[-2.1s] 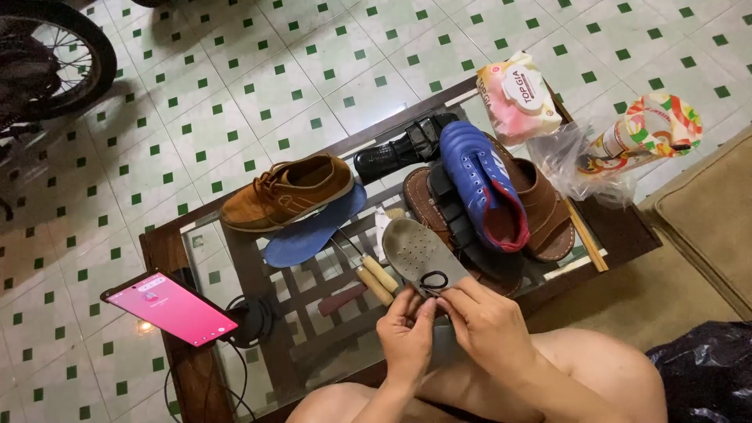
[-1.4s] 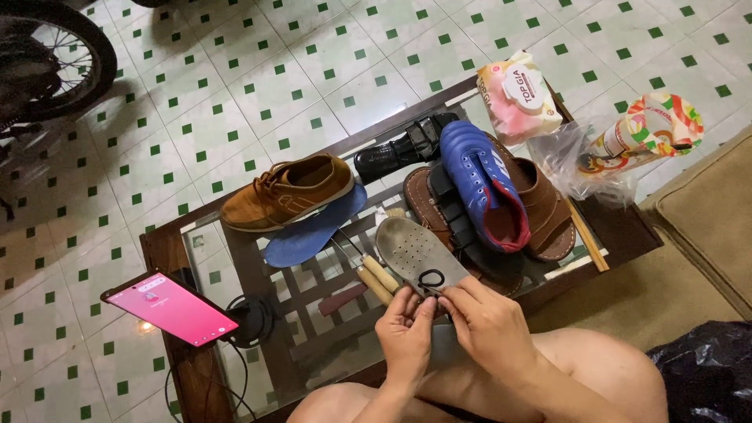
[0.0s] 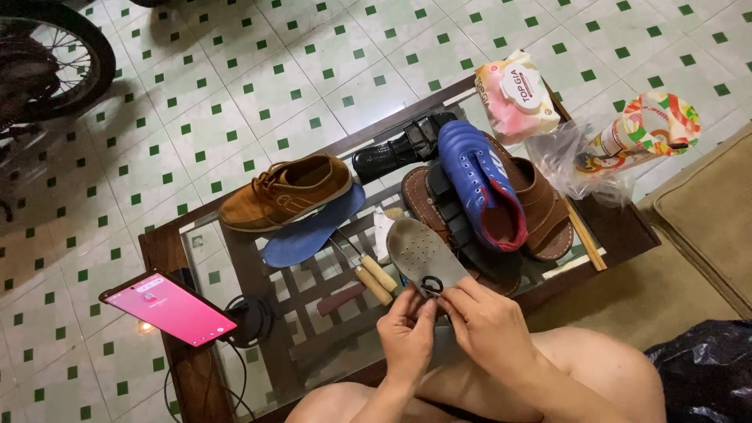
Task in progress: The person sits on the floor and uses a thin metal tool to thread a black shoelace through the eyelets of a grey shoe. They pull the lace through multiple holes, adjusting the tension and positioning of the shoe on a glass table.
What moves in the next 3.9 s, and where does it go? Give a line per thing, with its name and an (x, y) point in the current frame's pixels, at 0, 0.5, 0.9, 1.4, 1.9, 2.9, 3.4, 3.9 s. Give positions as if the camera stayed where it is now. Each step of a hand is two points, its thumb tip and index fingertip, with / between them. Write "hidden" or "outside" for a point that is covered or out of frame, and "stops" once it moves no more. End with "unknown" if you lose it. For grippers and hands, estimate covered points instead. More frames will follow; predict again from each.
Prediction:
grey perforated insole: (430, 268) (420, 267) (413, 258) (413, 258) (408, 268) (374, 275) stops
black shoelace: (430, 288) (415, 287) (399, 268) (397, 265) (392, 272) (364, 292) (368, 288) (367, 287)
thin metal needle tool: (438, 297) (468, 273) (569, 304) (645, 369) (523, 295) (465, 313) stops
left hand: (433, 306)/(422, 280) (413, 293)/(407, 274) (400, 278)/(398, 261) (396, 276)/(393, 258) (390, 281)/(392, 265) (363, 296)/(357, 273) stops
right hand: (447, 306)/(443, 296) (479, 285)/(479, 271) (582, 319)/(581, 308) (654, 385)/(661, 377) (538, 313)/(534, 297) (633, 222)/(637, 222) (708, 156)/(708, 151) (706, 143)/(705, 142)

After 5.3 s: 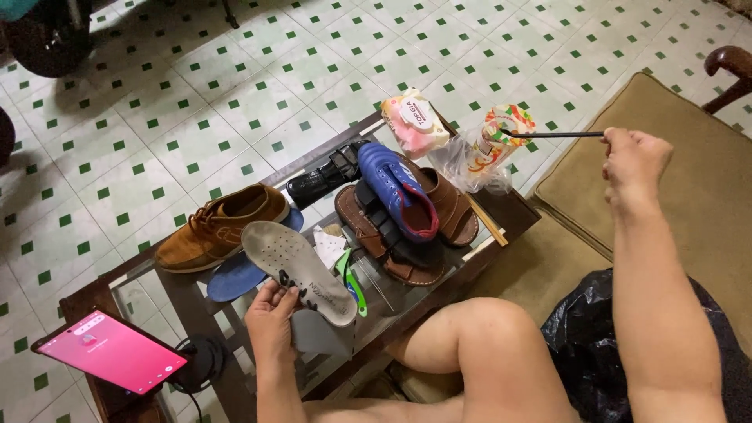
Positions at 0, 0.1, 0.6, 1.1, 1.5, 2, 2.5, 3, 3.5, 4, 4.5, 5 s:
black shoelace: (293, 289) (293, 288) (292, 287) (296, 287) (298, 285) (293, 286) (299, 288) (297, 290) (296, 290) (291, 290) (276, 287) (294, 288)
thin metal needle tool: (382, 296) (382, 296) (382, 296) (382, 296) (382, 296) (382, 296) (382, 296) (382, 296) (382, 296) (382, 296) (382, 296) (383, 270)
long black plastic spoon: (555, 134) (555, 135) (560, 139) (549, 143) (552, 146) (566, 149) (545, 228) (561, 250) (579, 276) (550, 123) hidden hidden
right hand: (613, 134)/(606, 146) (616, 139)/(609, 147) (622, 155)/(613, 162) (601, 173)/(589, 178) (605, 176)/(598, 183) (630, 178)/(622, 186) (639, 221)/(632, 238) unknown

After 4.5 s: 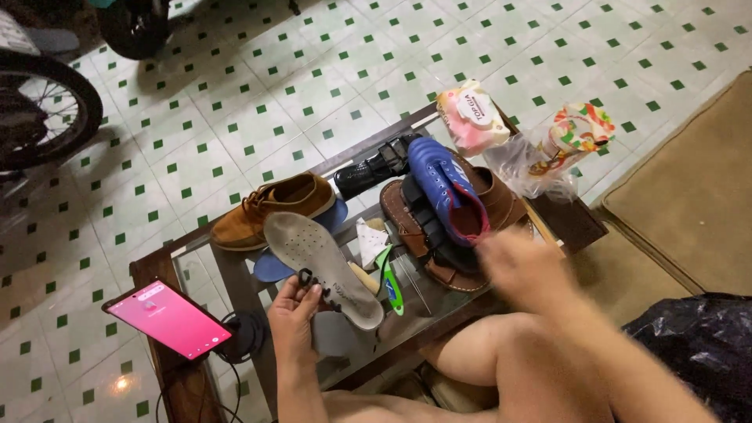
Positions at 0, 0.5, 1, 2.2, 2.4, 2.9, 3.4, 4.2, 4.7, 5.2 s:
grey perforated insole: (324, 269) (342, 274) (355, 276) (364, 272) stops
black shoelace: (310, 283) (328, 286) (336, 285) (345, 278) stops
thin metal needle tool: (416, 290) (419, 269) (422, 242) (412, 248) (412, 246) (412, 245) (417, 242) stops
left hand: (316, 291)/(307, 274) (327, 295)/(325, 273) (343, 294)/(341, 273) (356, 287)/(352, 269) stops
right hand: (487, 250)/(487, 247) (409, 285)/(412, 282) (428, 251)/(425, 247) (420, 257)/(407, 257) (422, 256)/(406, 257) (420, 255)/(408, 256) (425, 252)/(413, 253) stops

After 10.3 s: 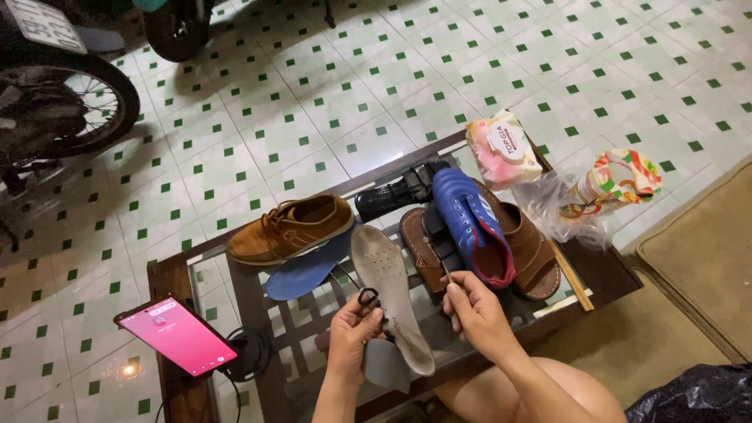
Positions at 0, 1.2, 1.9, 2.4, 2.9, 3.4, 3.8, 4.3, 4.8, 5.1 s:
grey perforated insole: (391, 298) (385, 309) (417, 314) (387, 323) (382, 331) (386, 331) (386, 332) (379, 332) (384, 335) (387, 336)
black shoelace: (370, 301) (395, 306) (390, 311) (388, 308) (415, 315) (416, 315) (416, 315) (418, 318) stops
thin metal needle tool: (447, 274) (428, 304) (442, 288) (420, 317) (419, 321) (419, 322) (420, 321) (422, 325) stops
left hand: (380, 314)/(377, 296) (395, 325)/(397, 289) (400, 325)/(400, 306) (390, 327)/(399, 294) (387, 318)/(399, 298) (389, 317)/(400, 300) (384, 313)/(402, 305) (386, 328)/(400, 311) (390, 328)/(406, 312) (395, 326)/(407, 314)
right hand: (454, 288)/(442, 283) (434, 313)/(423, 308) (442, 303)/(433, 299) (436, 338)/(421, 322) (428, 336)/(420, 323) (428, 332)/(421, 324) (431, 331)/(424, 323) (431, 338)/(423, 327) (434, 336)/(420, 320) (434, 334)/(427, 329)

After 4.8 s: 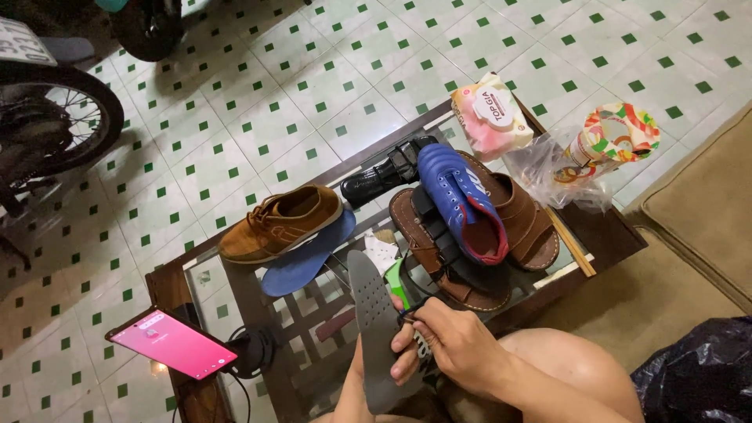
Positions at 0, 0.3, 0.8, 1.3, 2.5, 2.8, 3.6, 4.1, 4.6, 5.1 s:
grey perforated insole: (376, 328) (378, 329) (386, 309) (409, 294) (396, 282) stops
black shoelace: (410, 310) (410, 310) (381, 302) (400, 309) (401, 300) stops
thin metal needle tool: (409, 320) (409, 319) (414, 299) hidden hidden hidden hidden hidden hidden hidden
left hand: (382, 320)/(397, 303) (385, 318)/(398, 304) (386, 310)/(389, 290) (396, 313)/(392, 290) (400, 315)/(389, 296) stops
right hand: (419, 327)/(403, 312) (420, 325)/(412, 321) (427, 314)/(423, 300) (432, 309)/(422, 283) (420, 315)/(411, 298) (417, 314)/(410, 298) (422, 320)/(410, 304) (417, 312)/(413, 299) stops

